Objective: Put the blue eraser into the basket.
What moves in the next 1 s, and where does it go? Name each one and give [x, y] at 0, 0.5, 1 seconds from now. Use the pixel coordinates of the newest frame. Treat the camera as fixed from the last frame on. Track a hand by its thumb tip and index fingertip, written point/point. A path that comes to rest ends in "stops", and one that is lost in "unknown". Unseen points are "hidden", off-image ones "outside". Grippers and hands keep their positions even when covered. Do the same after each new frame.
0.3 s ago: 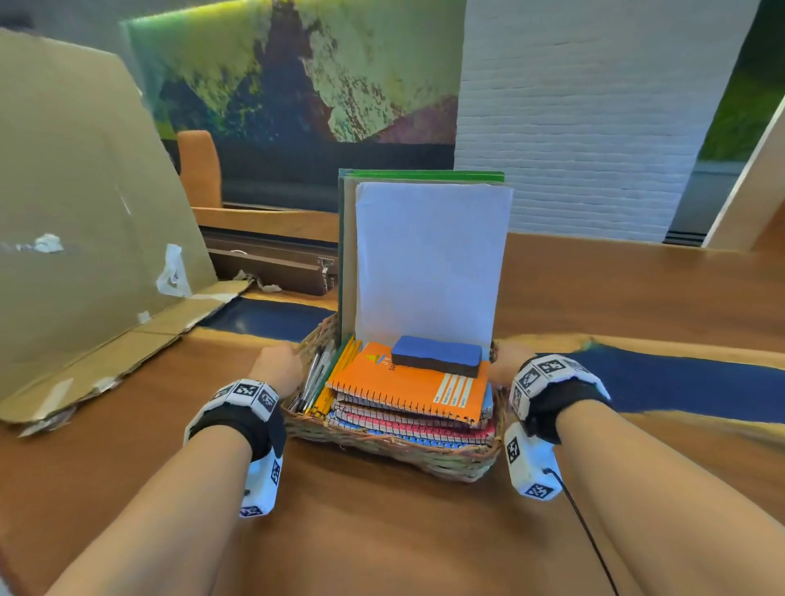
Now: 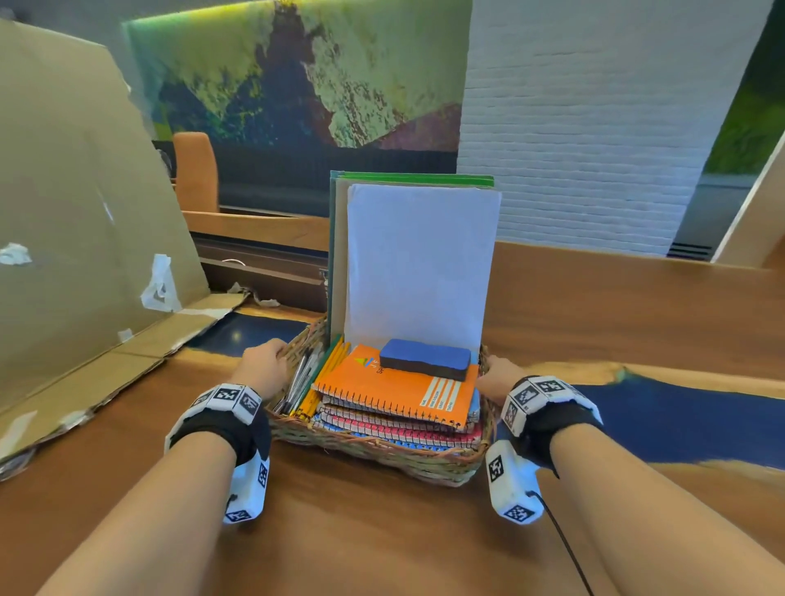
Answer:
wicker basket filled with stationery: [380, 409] [366, 379] [347, 359]
left hand: [278, 354]/[284, 356] [275, 331]/[286, 324] [266, 314]/[269, 302]
right hand: [473, 377]/[485, 364] [448, 355]/[457, 343] [420, 337]/[429, 334]

